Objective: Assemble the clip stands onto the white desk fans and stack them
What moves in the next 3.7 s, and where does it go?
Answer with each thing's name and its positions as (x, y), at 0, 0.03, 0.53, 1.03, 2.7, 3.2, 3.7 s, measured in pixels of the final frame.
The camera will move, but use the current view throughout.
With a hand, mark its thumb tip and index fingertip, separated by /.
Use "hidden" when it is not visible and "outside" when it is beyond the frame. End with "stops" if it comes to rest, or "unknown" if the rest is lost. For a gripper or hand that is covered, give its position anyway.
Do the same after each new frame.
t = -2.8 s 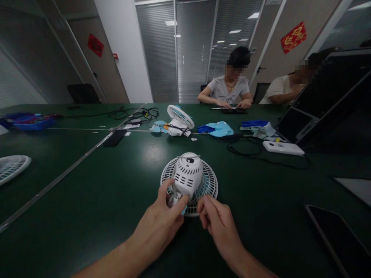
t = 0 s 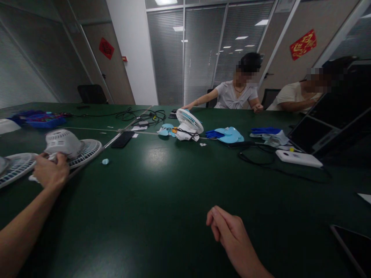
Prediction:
white desk fan head: (71, 151) (71, 151) (89, 158) (168, 190) (201, 204) stops
white clip stand bracket: (37, 176) (37, 176) (37, 177) (36, 178) (36, 178) (47, 169) (65, 168)
right hand: (213, 208)/(207, 228) (213, 208)/(207, 228) (212, 208)/(208, 230) (210, 216)/(205, 212) (200, 215)/(216, 170) stops

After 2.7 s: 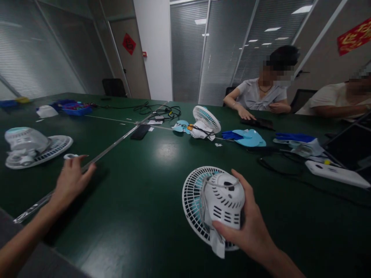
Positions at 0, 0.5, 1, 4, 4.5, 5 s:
white clip stand bracket: (71, 157) (79, 152) (93, 153) (222, 259) (220, 260) (226, 261)
light blue knob bolt: hidden hidden hidden (233, 251) (224, 245) (219, 239)
left hand: (99, 166)/(93, 161) (92, 150)/(89, 154) (102, 151)/(98, 151) (212, 272)/(205, 236) (213, 264)/(205, 239) (200, 269)/(202, 234)
right hand: (215, 217)/(234, 173) (216, 218)/(235, 174) (214, 216)/(236, 173) (250, 267)/(248, 259) (237, 262)/(235, 254) (229, 255)/(228, 246)

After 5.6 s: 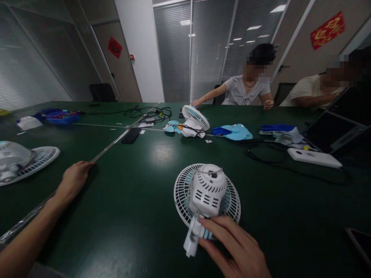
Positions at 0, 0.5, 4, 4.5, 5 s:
left hand: (91, 165)/(97, 166) (183, 221)/(187, 221) unknown
right hand: (207, 239)/(199, 220) (203, 240)/(206, 229) (220, 237)/(213, 226) (221, 240)/(212, 231) (221, 235)/(214, 228)

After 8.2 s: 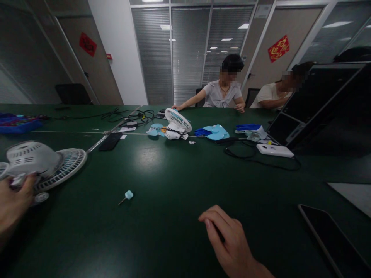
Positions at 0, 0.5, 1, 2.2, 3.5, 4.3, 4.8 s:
white desk fan head: hidden hidden (92, 162) (193, 205) (192, 198) (194, 200) (196, 191)
white clip stand bracket: (39, 198) (39, 198) (39, 198) (39, 198) (169, 261) (172, 245) (170, 265)
right hand: (209, 221)/(200, 223) (210, 221)/(200, 223) (208, 222)/(199, 225) (194, 234)/(215, 190) (190, 222)/(214, 185) (209, 219)/(214, 190) (114, 226)/(106, 220)

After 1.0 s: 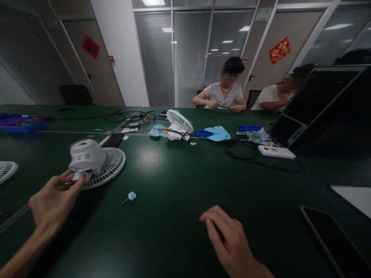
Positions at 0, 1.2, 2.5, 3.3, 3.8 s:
white desk fan head: (96, 162) (195, 205) (194, 198) (196, 200) (197, 191)
white clip stand bracket: (51, 194) (51, 194) (174, 257) (176, 242) (174, 262)
left hand: (84, 174)/(76, 180) (73, 184)/(70, 177) (178, 253)/(177, 234) (178, 249)/(180, 229) (179, 258)/(175, 237)
right hand: (210, 222)/(201, 225) (196, 235)/(216, 190) (192, 222)/(216, 186) (211, 219)/(217, 190) (117, 225)/(110, 218)

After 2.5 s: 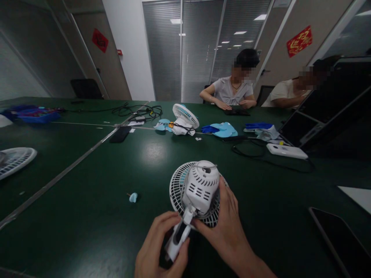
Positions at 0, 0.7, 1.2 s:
white desk fan head: (198, 191) (199, 192) (201, 184)
white clip stand bracket: (178, 239) (180, 226) (177, 245)
right hand: (195, 213)/(220, 180) (215, 210)/(222, 182) (124, 210)/(118, 204)

